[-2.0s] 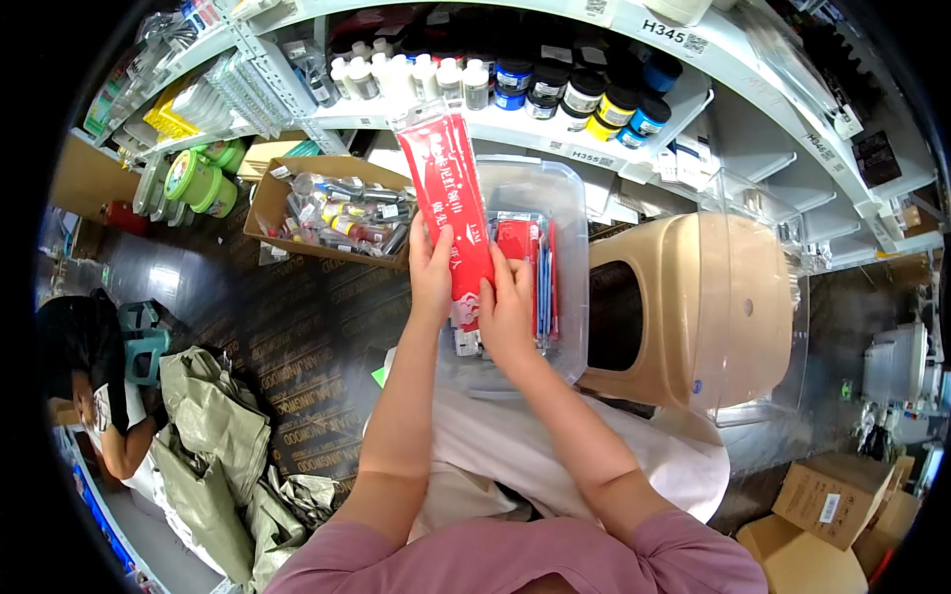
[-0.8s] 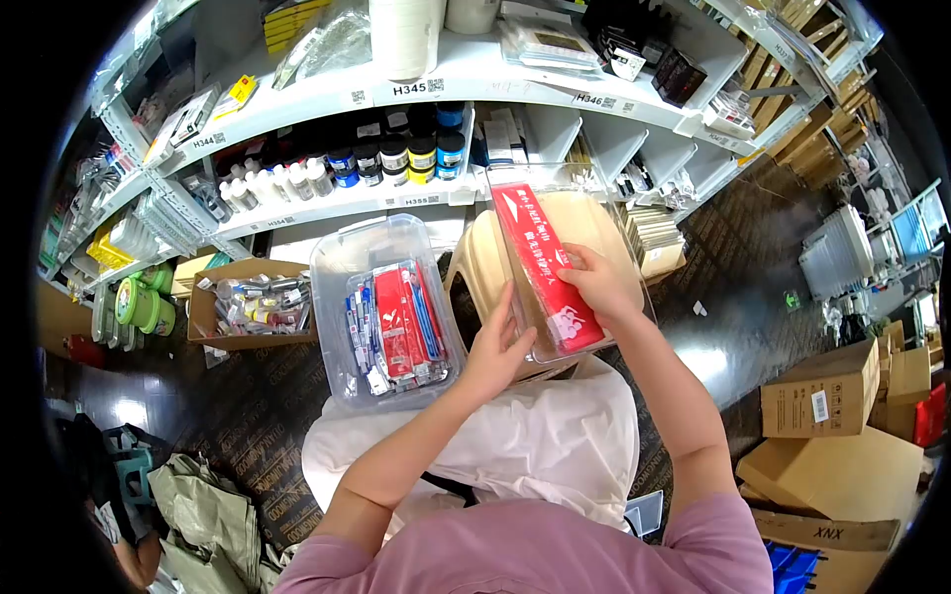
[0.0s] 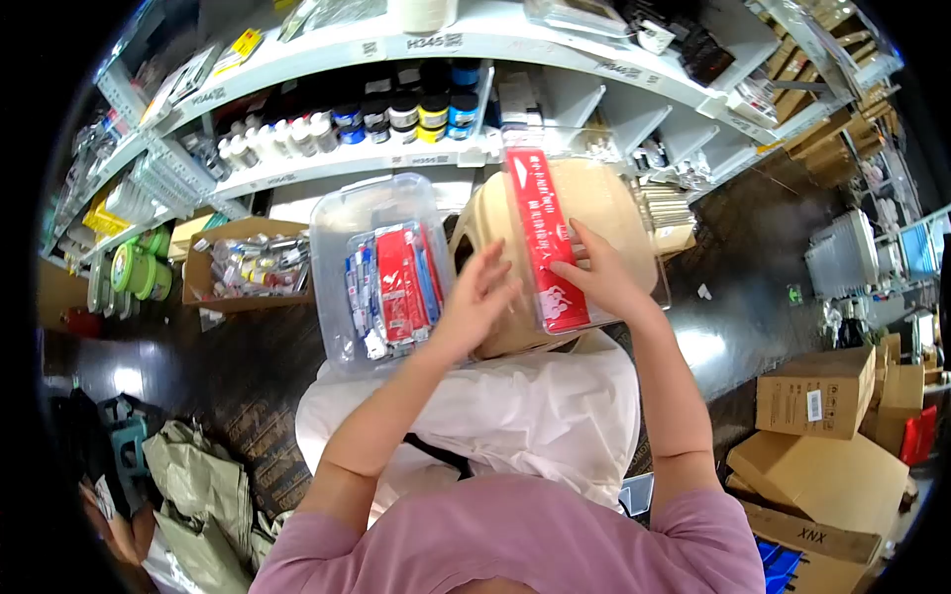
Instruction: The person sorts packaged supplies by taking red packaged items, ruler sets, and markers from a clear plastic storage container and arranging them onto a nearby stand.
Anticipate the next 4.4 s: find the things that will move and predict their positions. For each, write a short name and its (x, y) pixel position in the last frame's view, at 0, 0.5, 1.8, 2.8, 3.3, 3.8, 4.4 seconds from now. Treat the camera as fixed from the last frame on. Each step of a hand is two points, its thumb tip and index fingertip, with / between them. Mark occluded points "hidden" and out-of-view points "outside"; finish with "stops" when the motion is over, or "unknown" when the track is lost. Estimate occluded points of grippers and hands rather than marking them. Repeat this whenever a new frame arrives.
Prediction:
red scarf packet: (400, 284) (398, 283) (322, 262) (333, 253) hidden hidden hidden
red scarf packet: hidden hidden (400, 272) (350, 273) (342, 247) (365, 198) (558, 230)
left hand: (516, 285)/(499, 240) (339, 273)/(343, 270) (289, 254)/(315, 240) (282, 248)/(311, 232) (350, 265)/(336, 231) (325, 240)/(347, 215) (363, 243)/(366, 225)
right hand: (553, 268)/(568, 224) (392, 322)/(402, 300) (401, 302)/(411, 279) (384, 231)/(377, 229) (325, 228)/(315, 197) (392, 234)/(404, 198) (571, 248)/(577, 224)

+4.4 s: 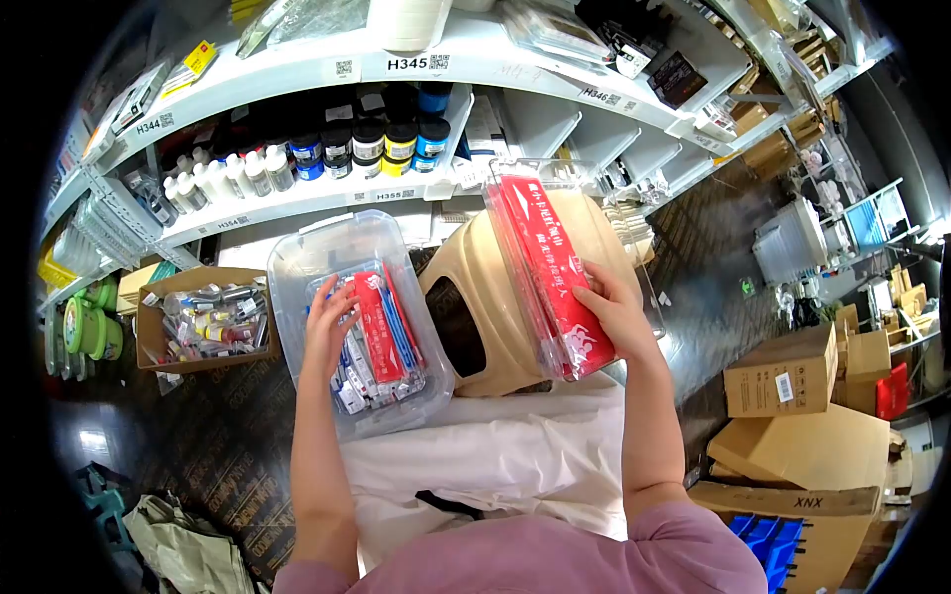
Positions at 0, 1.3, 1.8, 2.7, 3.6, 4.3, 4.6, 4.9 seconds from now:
red scarf packet: (377, 324) (372, 317) (339, 355) (291, 305) (292, 304) hidden hidden hidden
red scarf packet: hidden hidden hidden (377, 319) (376, 218) (330, 319) (336, 293) (408, 285)
left hand: (339, 298)/(337, 276) (293, 311)/(298, 304) (283, 300)/(323, 293) (273, 315)/(268, 288) (270, 311)/(272, 286) (316, 322)/(300, 287) (319, 302)/(304, 257) (413, 285)/(387, 249)
right hand: (574, 290)/(574, 263) (374, 359)/(374, 329) (366, 310)/(358, 309) (390, 342)/(395, 345) (379, 286)/(374, 275) (375, 297)/(368, 273) (382, 323)/(376, 292) (464, 320)/(484, 286)

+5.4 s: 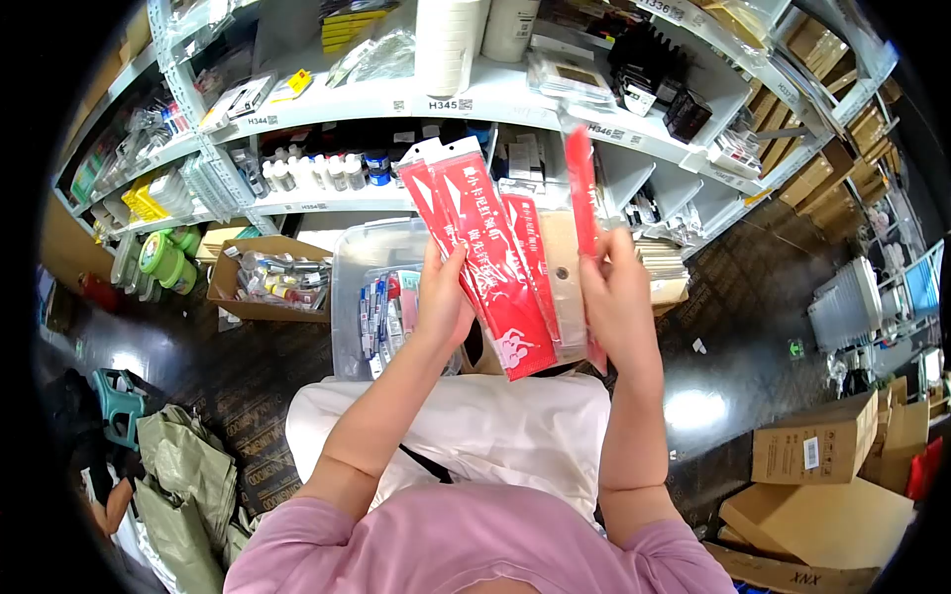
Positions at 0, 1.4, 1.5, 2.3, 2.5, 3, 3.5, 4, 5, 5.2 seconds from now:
red scarf packet: (461, 255) (526, 271) (525, 272) (531, 271) (530, 267) (530, 267) hidden hidden hidden hidden
red scarf packet: (585, 238) (569, 270) (566, 271) (569, 270) stops
red scarf packet: hidden hidden hidden hidden hidden (429, 293) (416, 286) (358, 272) (326, 277) (320, 278)
left hand: (463, 245)/(460, 221) (518, 287)/(502, 256) (517, 287)/(502, 256) (511, 275)/(497, 251) (381, 254)/(386, 249) (341, 280)/(347, 277) (336, 281)/(342, 279) (347, 287)/(348, 274) (311, 269)/(324, 261) (305, 274)/(313, 264)
right hand: (583, 260)/(594, 259) (575, 269)/(579, 252) (570, 271)/(574, 255) (574, 264)/(589, 246) (480, 328)/(471, 301) (424, 323)/(437, 308) (420, 311)/(426, 298) (374, 296)/(374, 277) (400, 329)/(400, 325) (396, 342)/(394, 335)

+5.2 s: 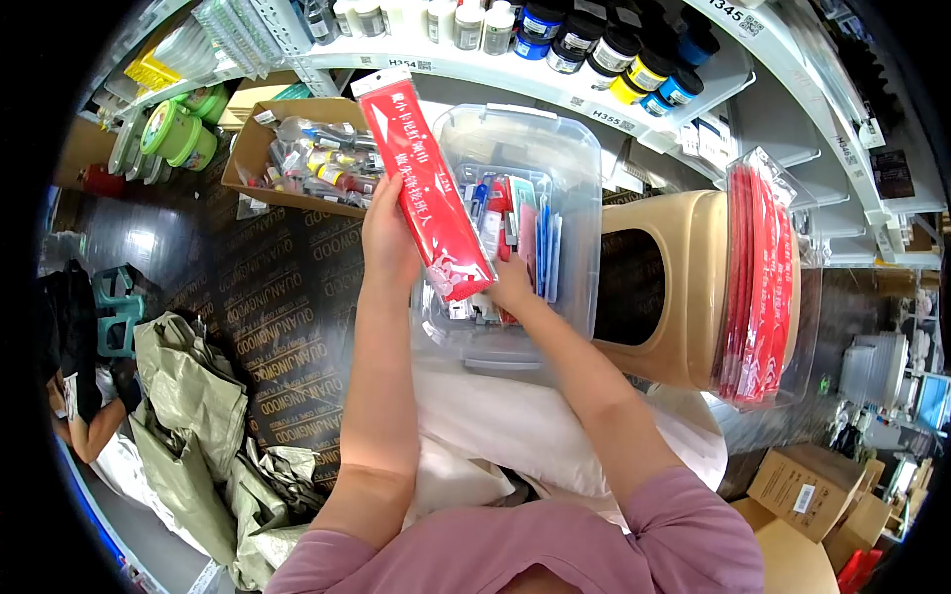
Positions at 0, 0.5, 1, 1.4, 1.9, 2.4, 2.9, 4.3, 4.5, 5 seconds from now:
red scarf packet: (425, 189) (414, 191) (407, 197) (433, 186) (484, 181) (472, 184) (480, 193) hidden hidden hidden
bunch of red scarf packets: hidden hidden (516, 211) (545, 208) (552, 201) (580, 191) (514, 237) (492, 186) (535, 170) (882, 315)
left hand: (399, 177)/(415, 160) (387, 179)/(401, 159) (379, 186)/(392, 167) (414, 181)/(421, 161) (472, 178)/(477, 153) (491, 203)/(476, 166) (491, 237)/(489, 182) (475, 174)/(467, 148) (519, 201)/(496, 154) (873, 349)/(884, 292)
right hand: (493, 277)/(491, 264) (493, 265)/(506, 249) (517, 251)/(522, 252) (564, 215)/(553, 212) (580, 208)/(570, 192) (596, 207)/(590, 192) (550, 211)/(515, 189) (506, 186)/(528, 137) (560, 222)/(587, 166) (874, 357)/(891, 325)

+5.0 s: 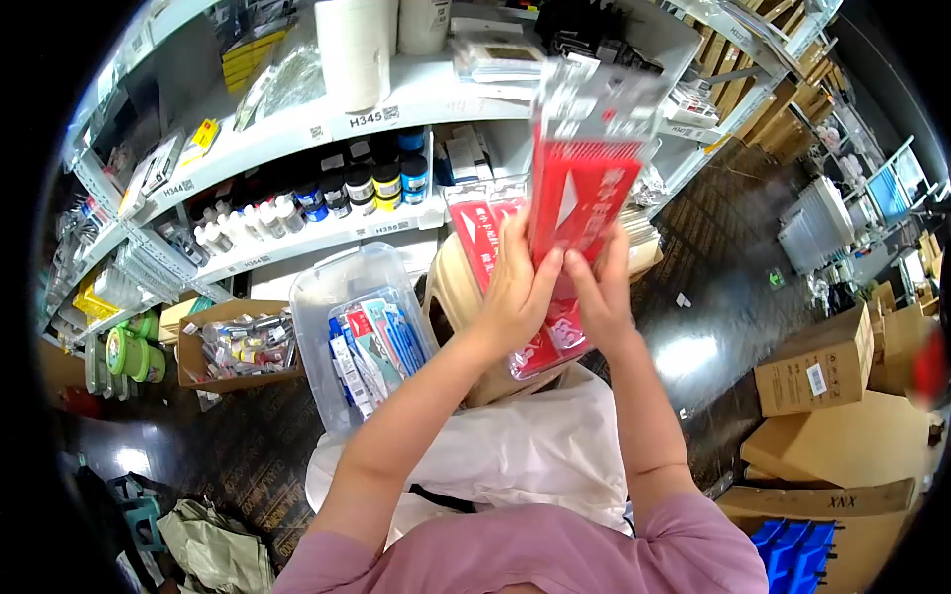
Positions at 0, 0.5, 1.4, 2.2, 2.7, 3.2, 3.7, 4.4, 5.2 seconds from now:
bunch of red scarf packets: (576, 215) (565, 245) (537, 269) (544, 260) stops
red scarf packet: hidden hidden hidden (337, 338) (343, 347) (313, 338) (313, 338) (340, 347) (272, 342)
teal ruler set: hidden hidden hidden (369, 354) (372, 358) (375, 361) (366, 349) (343, 355) (343, 355)
left hand: (555, 254)/(534, 205) (531, 322)/(527, 295) (513, 319)/(520, 296) (294, 337)/(303, 333) (285, 337)/(294, 333) (290, 335)/(298, 332) (289, 336)/(297, 332) (298, 335)/(305, 333) (301, 344)/(288, 327)
right hand: (572, 256)/(588, 214) (578, 244)/(579, 224) (521, 281)/(527, 241) (374, 381)/(367, 367) (393, 358)/(386, 351) (373, 367)/(375, 349) (367, 371)/(357, 346) (375, 371)/(380, 367) (390, 353)/(387, 349)

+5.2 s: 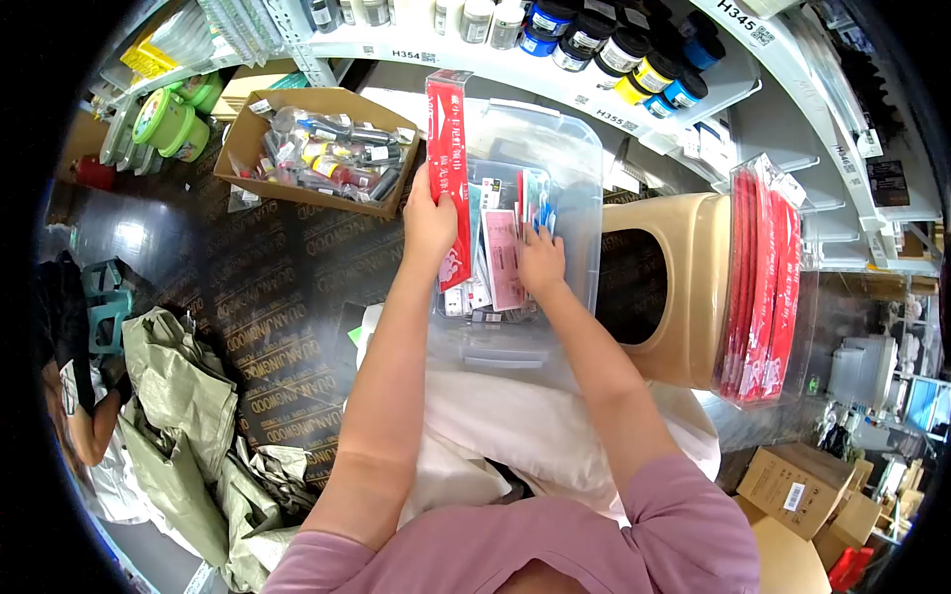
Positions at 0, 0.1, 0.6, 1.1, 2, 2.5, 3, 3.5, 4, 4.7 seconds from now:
red scarf packet: (449, 181) (448, 182) (429, 179) (445, 163) hidden hidden hidden hidden hidden hidden
red scarf packet: hidden (531, 208) (527, 213) (535, 167) (652, 224) (778, 301) (755, 288) (756, 281) stops
teal ruler set: (471, 227) (471, 227) (471, 227) (471, 227) (471, 227) (471, 227) (471, 227) (471, 227) (464, 232) (521, 169)
left hand: (442, 192)/(433, 160) (442, 191)/(433, 159) (422, 185)/(405, 154) (404, 151)/(420, 138) (656, 269)/(637, 182) (754, 320)/(750, 255) (761, 323)/(765, 262) (767, 318)/(757, 248) (424, 172)/(429, 164) (421, 157)/(424, 149)
right hand: (525, 252)/(521, 244) (535, 253)/(533, 246) (523, 252)/(529, 252) (559, 213)/(554, 193) (697, 295)/(734, 222) (808, 326)/(816, 287) (810, 310)/(826, 286) (798, 302)/(819, 266) (482, 308)/(490, 260) (565, 213)/(560, 195)

